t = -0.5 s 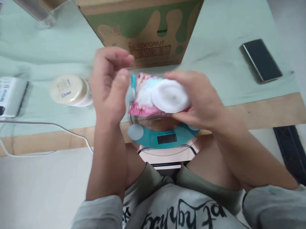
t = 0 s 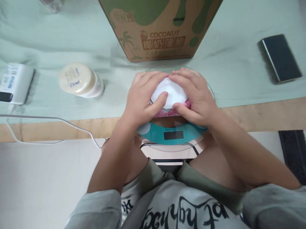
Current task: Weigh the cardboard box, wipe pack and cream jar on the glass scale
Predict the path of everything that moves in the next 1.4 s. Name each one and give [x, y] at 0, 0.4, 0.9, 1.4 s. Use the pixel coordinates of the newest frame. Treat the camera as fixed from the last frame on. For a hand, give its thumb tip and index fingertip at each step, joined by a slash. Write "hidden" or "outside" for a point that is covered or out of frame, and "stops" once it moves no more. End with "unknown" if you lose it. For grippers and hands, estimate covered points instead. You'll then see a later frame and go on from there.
pink wipe pack with white lid: [167, 97] [170, 96] [164, 92] [252, 63]
left hand: [169, 97]/[170, 77] [169, 95]/[170, 66] [130, 87]/[116, 40] [108, 42]/[97, 30]
right hand: [173, 107]/[166, 79] [168, 110]/[162, 75] [172, 100]/[161, 64] [249, 74]/[286, 30]

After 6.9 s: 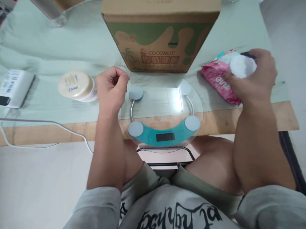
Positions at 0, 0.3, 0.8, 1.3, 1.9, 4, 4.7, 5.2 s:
pink wipe pack with white lid: [229, 75] [208, 69] [162, 105] [161, 105] [158, 106] [233, 87] stops
left hand: [129, 67]/[124, 81] [127, 64]/[124, 80] [156, 89]/[154, 87] [158, 94]/[155, 81] unknown
right hand: [214, 80]/[245, 54] [202, 88]/[233, 38] [169, 95]/[160, 86] [171, 94]/[161, 90] [164, 105]/[160, 96] [175, 110]/[178, 89] [171, 111]/[169, 96] [169, 112]/[167, 98]

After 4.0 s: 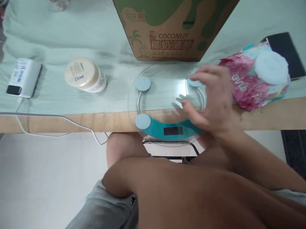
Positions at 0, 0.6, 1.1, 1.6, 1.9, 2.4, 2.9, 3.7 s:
Dove cream jar: [85, 75] [85, 75] [85, 75] [92, 62] [179, 88] [180, 90] [118, 58] [97, 75]
right hand: [186, 101]/[192, 76] [181, 103]/[180, 86] [178, 104]/[176, 89] [179, 102]/[177, 86] [183, 104]/[184, 76] [187, 105]/[189, 70] [186, 103]/[185, 73] [182, 103]/[180, 80]

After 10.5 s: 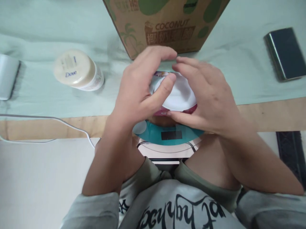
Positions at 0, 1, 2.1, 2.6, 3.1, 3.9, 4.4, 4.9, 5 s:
pink wipe pack with white lid: [173, 94] [172, 96] [174, 94] [219, 74] [262, 71] stops
Dove cream jar: [79, 71] [79, 71] [79, 71] [79, 71] [79, 71] [94, 53] [182, 103] [180, 102] [180, 101]
left hand: [176, 83]/[182, 66] [169, 87]/[176, 78] [174, 93]/[172, 73] [84, 52]/[96, 78] unknown
right hand: [166, 108]/[168, 70] [166, 104]/[166, 81] [176, 111]/[181, 63] [211, 103]/[276, 36] [228, 96]/[291, 37] [171, 127]/[176, 90] [175, 127]/[188, 79] [174, 124]/[186, 81] [174, 124]/[186, 81]

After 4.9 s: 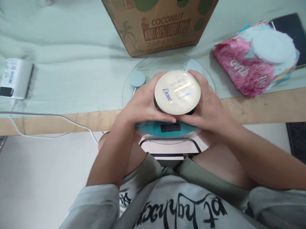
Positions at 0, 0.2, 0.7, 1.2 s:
Dove cream jar: [177, 94] [177, 93] [82, 45] [81, 66]
left hand: [176, 122]/[173, 75] [175, 121]/[171, 73] [104, 78]/[63, 45] [89, 96]/[73, 30]
right hand: [172, 116]/[183, 74] [173, 116]/[183, 74] [175, 109]/[184, 72] [177, 105]/[175, 85]

